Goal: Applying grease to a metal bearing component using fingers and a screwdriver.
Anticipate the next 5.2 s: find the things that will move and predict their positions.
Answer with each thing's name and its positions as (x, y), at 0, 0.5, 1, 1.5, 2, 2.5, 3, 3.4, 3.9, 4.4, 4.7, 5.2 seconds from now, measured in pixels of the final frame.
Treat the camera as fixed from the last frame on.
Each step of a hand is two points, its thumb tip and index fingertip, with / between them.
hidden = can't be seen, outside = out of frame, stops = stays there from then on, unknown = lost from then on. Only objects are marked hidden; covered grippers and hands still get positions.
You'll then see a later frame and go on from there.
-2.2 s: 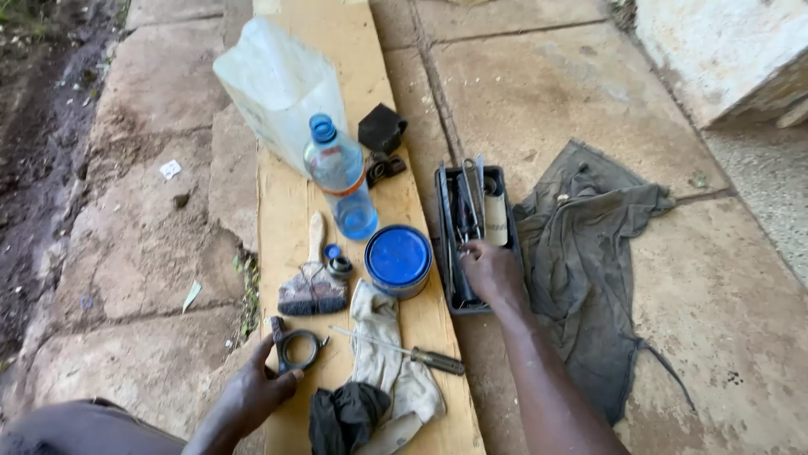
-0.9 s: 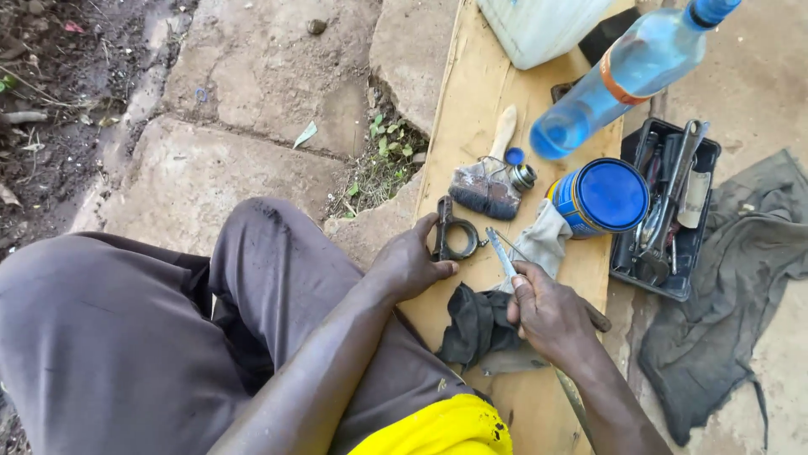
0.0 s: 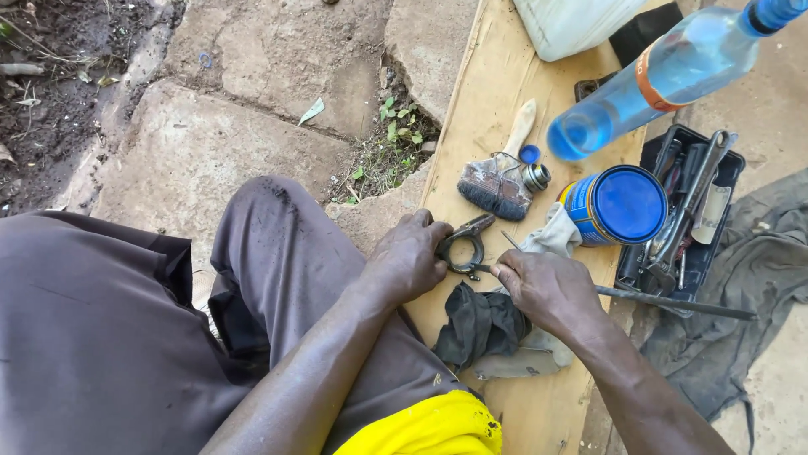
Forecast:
dark metal ring-shaped bearing bracket: (463, 246) (462, 245) (467, 242) (469, 242) (472, 240) (480, 239) (480, 243) (480, 243) (480, 243) (480, 243) (476, 233) (473, 230)
long thin hacksaw blade: (615, 292) (614, 255) (592, 312) (510, 297) (559, 302) (553, 306) (559, 301) (566, 314) stops
gray-brown piece of sandpaper: (511, 365) (511, 365) (511, 365) (511, 365) (511, 365) (511, 365) (525, 340) (540, 318) (516, 314) (515, 281) (502, 254) (495, 244)
left hand: (436, 265)/(448, 232) (447, 275)/(448, 234) (451, 273)/(450, 236) (450, 269)/(455, 232) (456, 268)/(451, 233) (462, 265)/(457, 231) (527, 322)/(542, 320) (554, 354)/(553, 275) (534, 333)/(517, 320) (494, 271)/(489, 287) (452, 240)/(449, 217) (455, 247)/(452, 236)
right hand: (502, 268)/(501, 273) (489, 259)/(488, 256) (481, 266)/(485, 279) (500, 298)/(496, 298) (594, 317)/(590, 283) (563, 330)/(562, 316) (580, 335)/(573, 319) (551, 315)/(551, 300) (539, 334)/(526, 305) (508, 280)/(499, 266) (489, 253)/(493, 240) (480, 242)/(486, 248)

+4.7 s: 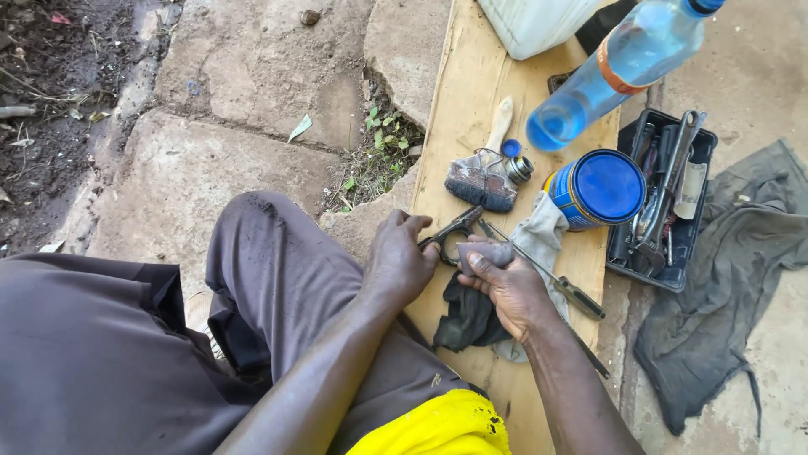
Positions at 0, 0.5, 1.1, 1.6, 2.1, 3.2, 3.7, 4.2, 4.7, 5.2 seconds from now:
gray-brown piece of sandpaper: (485, 255) (478, 247) (468, 250) (464, 250) (461, 252) (456, 257) (448, 258) (448, 257) (450, 256) (478, 254)
left hand: (432, 245)/(427, 223) (436, 252)/(433, 241) (438, 252)/(433, 245) (437, 251)/(435, 246) (433, 247)/(434, 244) (432, 254)/(431, 250) (430, 252)/(429, 248) (428, 254)/(430, 249) (427, 256)/(426, 246) (440, 269)/(435, 260)
right hand: (467, 255)/(472, 242) (459, 245)/(466, 250) (446, 253)/(448, 254) (444, 253)/(447, 260) (446, 260)/(446, 256) (446, 263)/(448, 260) (457, 263)/(450, 263) (447, 266)/(446, 267) (442, 267)/(445, 262) (467, 245)/(474, 251)

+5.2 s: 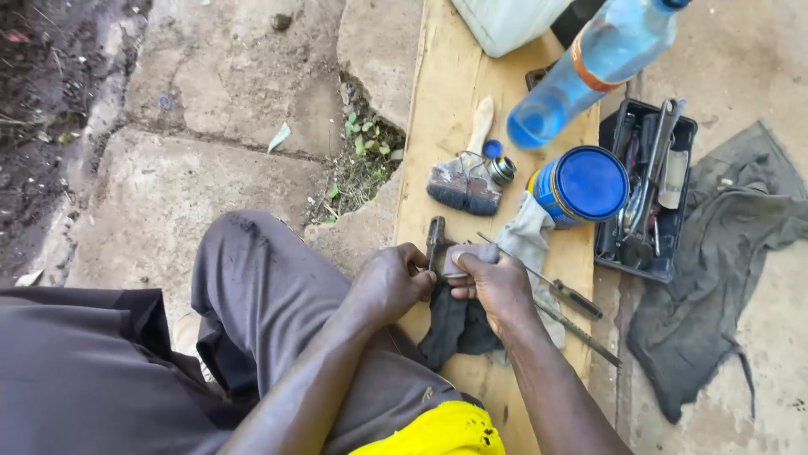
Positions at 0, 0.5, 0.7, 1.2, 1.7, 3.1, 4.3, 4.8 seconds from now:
dark metal ring-shaped bearing bracket: (437, 250) (437, 249) (437, 247) (438, 244) (443, 247) (432, 254) (434, 275) (440, 271)
gray-brown piece of sandpaper: (468, 258) (467, 259) (465, 258) (464, 257) (465, 261) (435, 270) (458, 266) (450, 242)
left hand: (429, 282)/(424, 271) (432, 285)/(430, 239) (434, 289)/(432, 240) (428, 286)/(430, 238) (434, 285)/(440, 241) (421, 288)/(422, 253) (428, 277)/(448, 240) (421, 275)/(411, 261)
right hand: (456, 255)/(463, 260) (459, 253)/(468, 260) (454, 252)/(458, 258) (449, 254)/(448, 257) (453, 258)/(452, 262) (433, 277)/(435, 282) (447, 279)/(452, 269) (441, 253)/(445, 248)

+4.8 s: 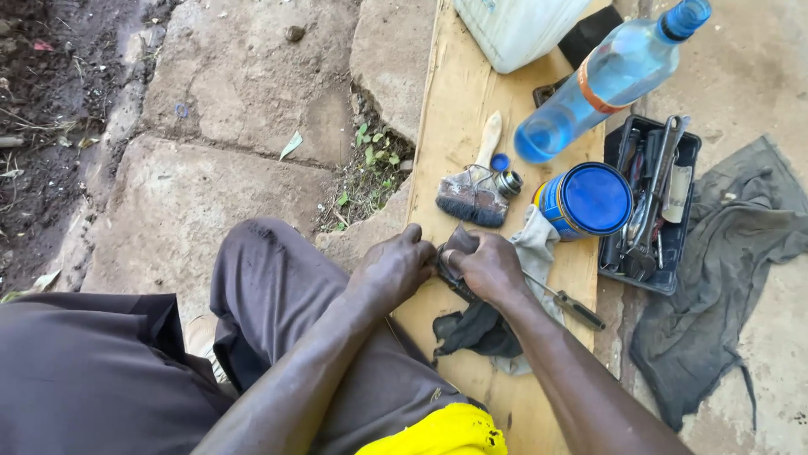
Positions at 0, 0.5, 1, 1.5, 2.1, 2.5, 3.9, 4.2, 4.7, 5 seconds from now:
dark metal ring-shaped bearing bracket: (448, 274) (441, 259) (442, 257) (451, 259) (442, 260) (441, 263) (435, 268) stops
gray-brown piece of sandpaper: (460, 246) (457, 235) (461, 232) (482, 228) (464, 244) (461, 244) (446, 248) (441, 251) (445, 257) (447, 256)
left hand: (430, 277)/(420, 263) (431, 278)/(419, 268) (434, 279)/(419, 268) (438, 290)/(423, 277) (444, 287)/(427, 258) (445, 290)/(428, 261) (437, 291)/(426, 265) stops
right hand: (451, 257)/(454, 252) (446, 249)/(448, 246) (450, 245)/(460, 242) (465, 238)/(470, 232) (452, 252)/(454, 262) (447, 253)/(453, 260) (443, 265)/(448, 274) (433, 265)/(443, 268) (447, 273)/(451, 274) (441, 265)/(446, 256)

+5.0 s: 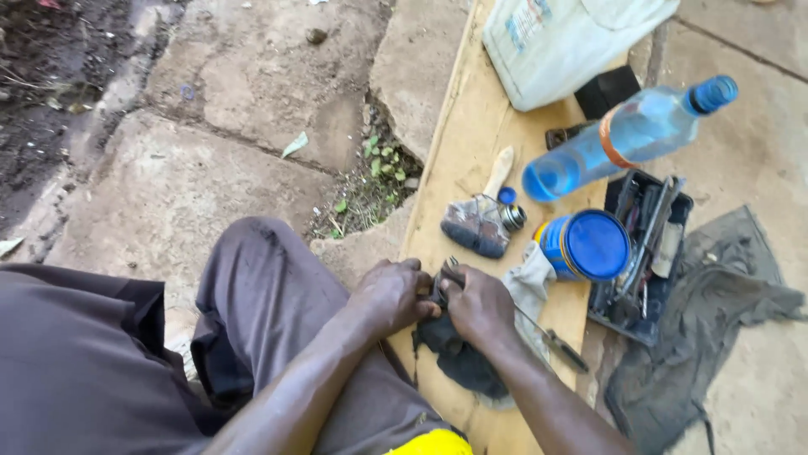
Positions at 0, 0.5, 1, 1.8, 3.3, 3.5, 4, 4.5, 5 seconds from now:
dark metal ring-shaped bearing bracket: (434, 288) (436, 292) (436, 297) (452, 288) (439, 299) (440, 298) (438, 299) (443, 295) (444, 292)
gray-brown piece of sandpaper: (451, 277) (454, 276) (454, 269) (480, 267) (460, 302) (457, 309) (449, 313) stops
left hand: (438, 310)/(429, 290) (437, 309)/(431, 285) (436, 312)/(423, 302) (430, 298)/(430, 279) (415, 301)/(426, 285) (418, 301)/(421, 290) (415, 300)/(411, 293) stops
right hand: (445, 285)/(449, 277) (455, 293)/(466, 296) (445, 286)/(450, 289) (481, 291)/(486, 281) (449, 328)/(464, 326) (451, 328)/(468, 325) (444, 323)/(456, 322) (445, 326)/(449, 318) (444, 322)/(457, 321)

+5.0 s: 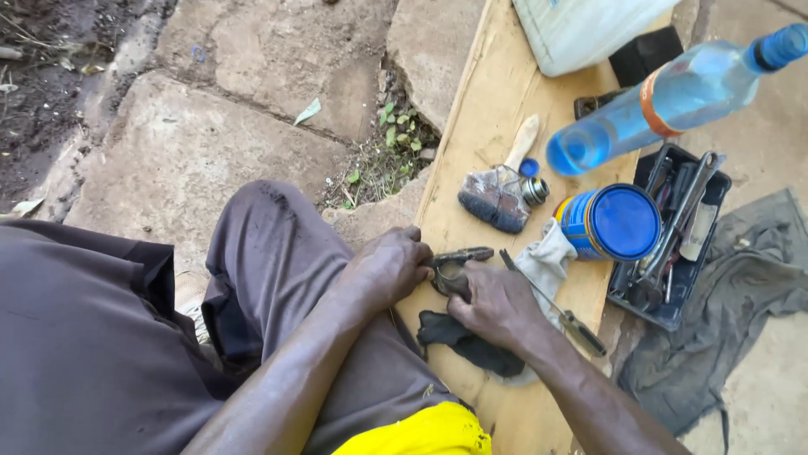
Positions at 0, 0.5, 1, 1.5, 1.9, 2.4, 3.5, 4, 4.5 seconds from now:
dark metal ring-shaped bearing bracket: (452, 267) (452, 263) (451, 262) (451, 266) (449, 265) (450, 268) (454, 274) (444, 288) (435, 265)
gray-brown piece of sandpaper: (456, 284) (448, 280) (455, 274) (483, 272) (467, 279) (457, 281) (501, 266) (489, 269) (465, 271)
left hand: (427, 273)/(421, 268) (428, 272)/(421, 266) (428, 277)/(422, 267) (428, 275)/(423, 264) (429, 283)/(431, 264) (424, 287)/(426, 269) (438, 280)/(429, 265) (445, 316)/(429, 258) (436, 263)/(419, 244)
right hand: (450, 297)/(464, 297) (444, 289)/(447, 294) (442, 280)/(443, 281) (464, 289)/(468, 312) (453, 296)/(460, 304) (452, 294)/(454, 302) (485, 283)/(494, 295) (474, 283)/(478, 292) (450, 275)/(454, 270)

